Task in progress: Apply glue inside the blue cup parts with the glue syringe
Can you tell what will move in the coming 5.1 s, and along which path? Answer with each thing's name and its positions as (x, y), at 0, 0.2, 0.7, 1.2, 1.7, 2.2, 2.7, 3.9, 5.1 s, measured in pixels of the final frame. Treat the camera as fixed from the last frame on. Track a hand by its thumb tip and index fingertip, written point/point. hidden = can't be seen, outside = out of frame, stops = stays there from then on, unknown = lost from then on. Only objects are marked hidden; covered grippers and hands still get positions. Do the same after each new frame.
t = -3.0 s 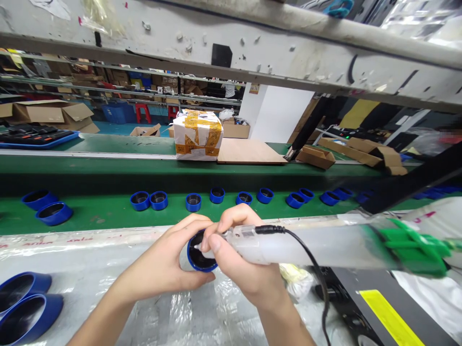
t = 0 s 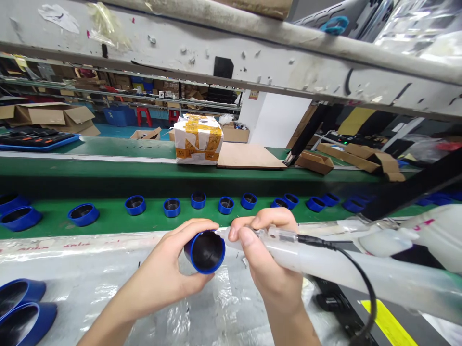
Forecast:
translucent glue syringe with black cable: (332, 264) (337, 279) (327, 296) (319, 278) (314, 283) (320, 286) (317, 285) (342, 273) (330, 294)
blue cup part with black interior: (206, 251) (206, 251) (196, 244) (190, 238) (192, 241) (199, 249) (198, 248) (214, 262) (194, 245)
left hand: (209, 268)/(220, 231) (209, 263)/(219, 229) (201, 255)/(212, 223) (194, 244)/(206, 217) (198, 250)/(209, 218) (208, 263)/(216, 224) (206, 261)/(215, 223) (213, 277)/(227, 238) (198, 251)/(206, 219)
right hand: (237, 225)/(255, 227) (233, 234)/(252, 235) (225, 240)/(240, 247) (223, 243)/(235, 246) (213, 255)/(226, 259) (210, 259)/(222, 257) (211, 260)/(219, 261) (236, 235)/(260, 236) (219, 257)/(231, 259)

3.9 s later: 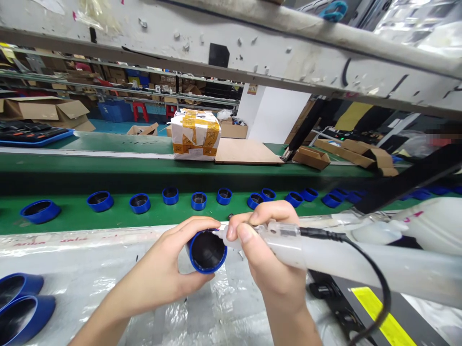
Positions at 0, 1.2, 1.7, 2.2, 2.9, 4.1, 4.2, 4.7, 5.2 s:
translucent glue syringe with black cable: (332, 259) (320, 280) (329, 264) (324, 236) (307, 231) (316, 244) (318, 243) (319, 249) (320, 254)
blue cup part with black interior: (207, 250) hidden hidden (94, 197) (73, 210) stops
blue cup part with black interior: (140, 203) (140, 203) (140, 203) (140, 203) (162, 209) (198, 234) (199, 233) (206, 235) hidden
left hand: (209, 268)/(223, 230) (194, 244)/(202, 212) (193, 244)/(201, 211) (115, 192)/(96, 186) (175, 218)/(175, 199) (190, 260)/(218, 224) (188, 261)/(217, 224) (187, 261)/(219, 228) (184, 259)/(216, 223)
right hand: (231, 226)/(255, 226) (215, 248)/(226, 249) (225, 232)/(241, 233) (260, 211)/(263, 209) (238, 210)/(246, 211) (227, 217)/(244, 218) (227, 217)/(243, 218) (225, 222)/(242, 222) (226, 222)/(242, 223)

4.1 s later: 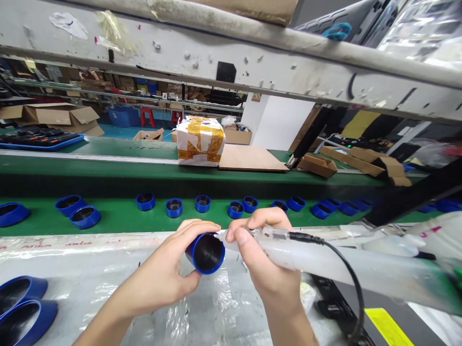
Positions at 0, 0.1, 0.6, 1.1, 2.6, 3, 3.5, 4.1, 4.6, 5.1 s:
translucent glue syringe with black cable: (325, 261) (327, 261) (328, 267) (330, 273) (320, 271) (314, 277) (311, 280) stops
blue cup part with black interior: (206, 253) (207, 252) (210, 255) (208, 252) (186, 246) (187, 246) (188, 251) (189, 251) (194, 253) (200, 260)
left hand: (192, 270)/(222, 233) (191, 271)/(221, 234) (189, 271)/(223, 238) (187, 269)/(219, 233) (181, 258)/(205, 221) (181, 257)/(205, 221) (181, 260)/(209, 225) (180, 263)/(208, 227) (182, 266)/(210, 228) (190, 273)/(218, 236)
right hand: (232, 228)/(249, 230) (231, 227)/(248, 230) (229, 233)/(247, 234) (231, 233)/(247, 235) (223, 243)/(237, 245) (219, 251)/(230, 252) (213, 258)/(225, 259) (215, 257)/(229, 255) (212, 258)/(224, 258) (208, 260)/(220, 261)

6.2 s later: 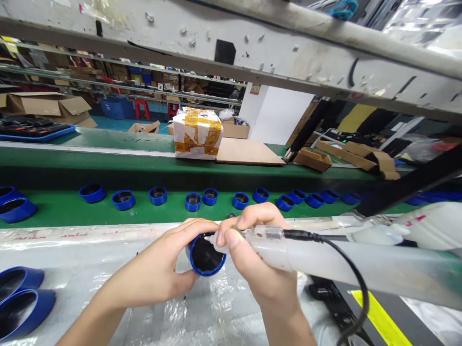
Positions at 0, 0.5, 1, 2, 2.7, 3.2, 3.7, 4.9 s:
translucent glue syringe with black cable: (318, 258) (321, 255) (324, 236) (303, 234) (303, 238) (301, 241) (301, 242) (295, 254)
blue cup part with black interior: (206, 253) (198, 237) (82, 198) (25, 206) stops
blue cup part with black interior: (123, 200) (123, 200) (123, 200) (193, 225) (195, 233) (190, 234) (182, 231) (176, 229)
left hand: (192, 269)/(225, 237) (191, 249)/(207, 215) (96, 200)/(76, 194) (198, 244)/(205, 212) (190, 257)/(212, 225) (182, 258)/(209, 225) (177, 254)/(202, 219) (173, 250)/(197, 215)
right hand: (220, 235)/(241, 232) (230, 223)/(249, 222) (258, 207)/(270, 209) (228, 207)/(242, 210) (222, 214)/(237, 216) (220, 216)/(232, 216) (216, 221)/(228, 221) (210, 230)/(219, 231)

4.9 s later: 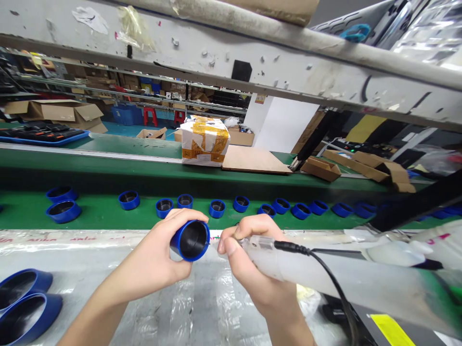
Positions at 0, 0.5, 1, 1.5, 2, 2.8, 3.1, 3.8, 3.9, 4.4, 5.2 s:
translucent glue syringe with black cable: (314, 272) (307, 280) (307, 287) (314, 281) (313, 282) (321, 275) (316, 275) (329, 271) (329, 272) (328, 253) (325, 242)
blue cup part with black interior: (192, 239) (191, 240) (194, 243) (202, 250) (205, 256) (213, 265) (211, 264) (212, 266) (212, 265) (168, 208) (101, 207)
blue cup part with black interior: (165, 208) (165, 208) (165, 208) (165, 208) (165, 208) (165, 208) (165, 208) (165, 208) (165, 208) (165, 208) (129, 202)
left hand: (182, 260)/(207, 224) (182, 260)/(206, 224) (190, 265)/(210, 228) (187, 274)/(217, 235) (192, 281)/(223, 243) (196, 289)/(227, 255) (192, 290)/(225, 258) (197, 289)/(228, 249) (197, 289)/(227, 250) (173, 218)/(170, 194) (148, 200)/(144, 194)
right hand: (222, 241)/(232, 243) (212, 253)/(223, 254) (211, 259)/(221, 262) (212, 261)/(227, 260) (212, 260)/(225, 259) (222, 250)/(242, 247) (220, 254)/(240, 251) (230, 242)/(252, 241) (231, 242)/(252, 242) (254, 219)/(272, 221) (259, 215)/(267, 217)

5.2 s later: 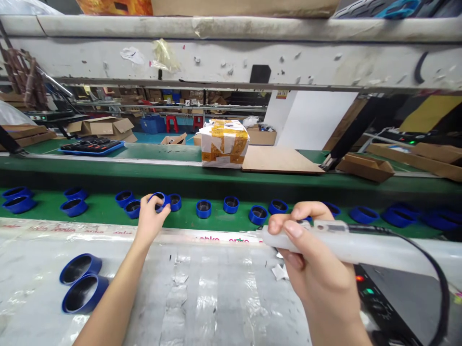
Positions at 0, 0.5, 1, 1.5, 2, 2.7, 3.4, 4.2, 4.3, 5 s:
translucent glue syringe with black cable: (368, 250) (365, 264) (375, 268) (378, 279) (379, 284) (375, 291) (367, 287) (361, 288) (360, 288) (363, 293)
blue cup part with black interior: (158, 202) (237, 243) (240, 252) (238, 250) (231, 246) (226, 243) (223, 239) (227, 242) (228, 243) (236, 253)
left hand: (174, 201)/(170, 195) (229, 268)/(246, 230) (226, 277)/(252, 237) (225, 276)/(251, 239) (219, 269)/(242, 232) (215, 263)/(238, 228) (213, 260)/(235, 224) (223, 262)/(239, 227) (225, 263)/(240, 228) (230, 281)/(251, 243)
right hand: (284, 217)/(294, 219) (265, 228)/(282, 228) (266, 229)/(289, 230) (262, 233)/(283, 234) (264, 236)/(281, 237) (259, 243)/(273, 246) (254, 249)/(264, 252) (242, 254)/(253, 259) stops

